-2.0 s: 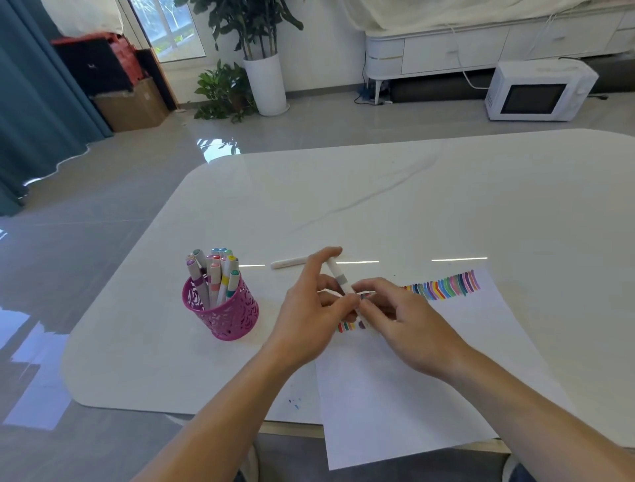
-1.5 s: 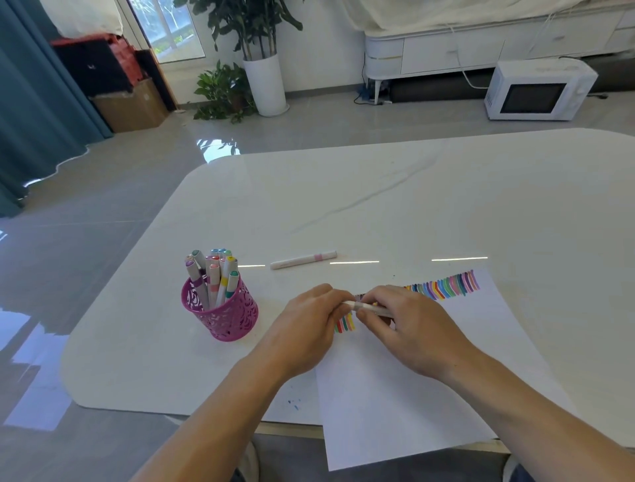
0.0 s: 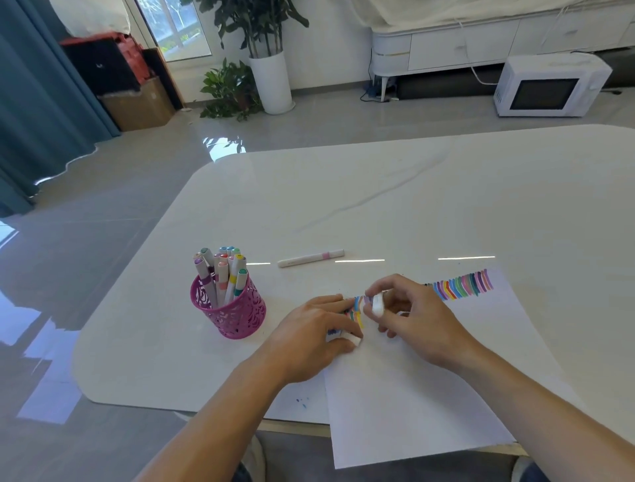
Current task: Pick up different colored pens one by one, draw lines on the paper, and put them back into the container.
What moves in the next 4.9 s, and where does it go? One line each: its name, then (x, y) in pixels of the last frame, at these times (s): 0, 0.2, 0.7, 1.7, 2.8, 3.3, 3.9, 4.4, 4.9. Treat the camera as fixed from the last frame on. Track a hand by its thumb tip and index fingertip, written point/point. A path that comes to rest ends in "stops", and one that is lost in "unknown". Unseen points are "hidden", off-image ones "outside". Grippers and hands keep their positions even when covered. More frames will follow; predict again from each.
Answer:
white marker with gray band: (378, 304) (405, 303) (397, 312) (409, 294) (392, 281) (392, 282) (399, 289) (295, 264) (218, 258)
white cap of gray marker: (350, 338) (348, 336) (349, 335) (347, 321) (353, 294) (354, 296) (356, 297) (288, 247) (217, 245)
left hand: (354, 340)/(365, 330) (353, 341)/(363, 330) (355, 340)/(364, 329) (353, 323)/(361, 313) (343, 294)/(357, 298) (344, 296)/(360, 297) (351, 295)/(361, 297) (298, 259)/(292, 244) (218, 252)/(217, 226)
right hand: (367, 305)/(368, 299) (382, 293)/(373, 303) (378, 311)/(390, 310) (386, 294)/(389, 290) (379, 279)/(376, 289) (380, 281)/(377, 290) (376, 290)/(368, 290) (382, 289)/(379, 287) (389, 300)/(388, 292)

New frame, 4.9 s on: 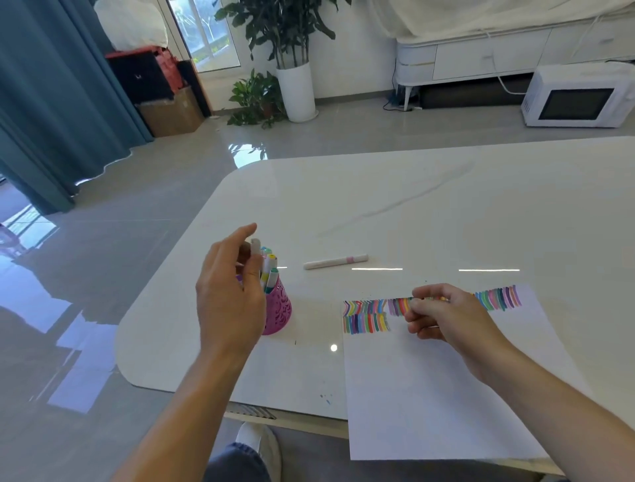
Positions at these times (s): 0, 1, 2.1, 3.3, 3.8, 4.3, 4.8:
white marker with pink band: (336, 262) (336, 262) (346, 276) (406, 315) (408, 321) (407, 323) (421, 319)
white cap of pink marker: (361, 258) (361, 258) (362, 263) hidden hidden hidden (383, 309)
left hand: (255, 251)/(255, 226) (325, 282)/(332, 265) (328, 289)/(333, 278) (396, 312)/(407, 305) (380, 315)/(388, 327) (374, 315)/(386, 327) (377, 304)/(385, 315)
right hand: (413, 304)/(412, 297) (419, 306)/(415, 298) (419, 310)/(417, 306) (402, 313)/(420, 331) (396, 318)/(428, 336) (394, 316)/(429, 340) (399, 308)/(447, 334)

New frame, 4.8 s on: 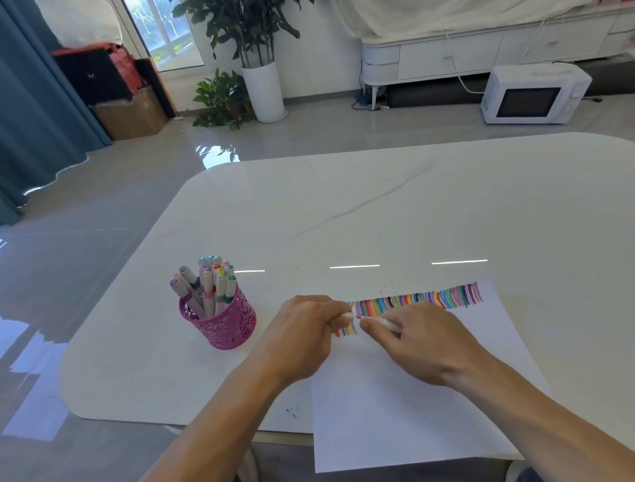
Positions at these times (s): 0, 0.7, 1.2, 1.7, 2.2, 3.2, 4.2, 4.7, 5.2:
white marker with pink band: (385, 323) (375, 318) (392, 315) (391, 317) (393, 319) (409, 274) (395, 282) (392, 284) (291, 274)
white cap of pink marker: (347, 315) (348, 350) (346, 347) (345, 346) (345, 346) (344, 300) (352, 298) (348, 298) (262, 251)
left hand: (341, 310)/(349, 321) (356, 353)/(366, 341) (353, 353)/(365, 339) (354, 352)/(364, 337) (354, 352)/(363, 337) (347, 301)/(353, 296) (350, 297)/(367, 303) (348, 295)/(362, 299) (272, 257)/(278, 257)
right hand: (362, 313)/(410, 337) (388, 311)/(364, 307) (372, 308)/(377, 307) (363, 313)/(389, 318) (365, 320)/(391, 323) (410, 258)/(388, 274) (390, 273)/(381, 284) (387, 275)/(376, 286) (380, 274)/(382, 266)

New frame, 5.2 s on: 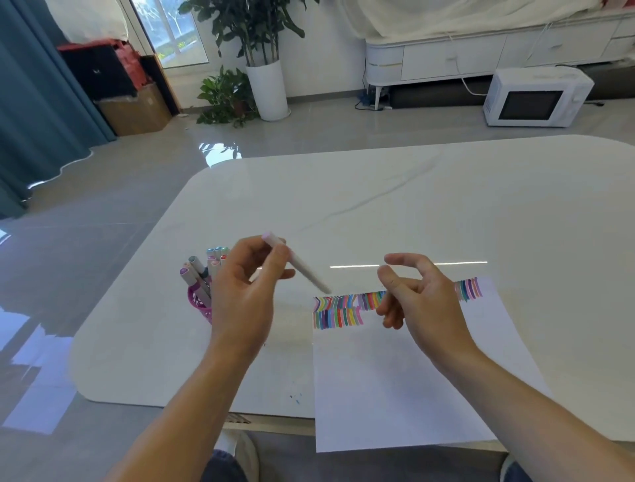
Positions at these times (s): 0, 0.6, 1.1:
white marker with pink band: (298, 263) (199, 261) (220, 275)
white cap of pink marker: (271, 240) (191, 243) hidden
left hand: (280, 247)/(285, 246) (203, 248)/(191, 232) (216, 274)/(219, 266)
right hand: (382, 265)/(385, 258) (373, 297)/(368, 290) (367, 308)/(362, 297)

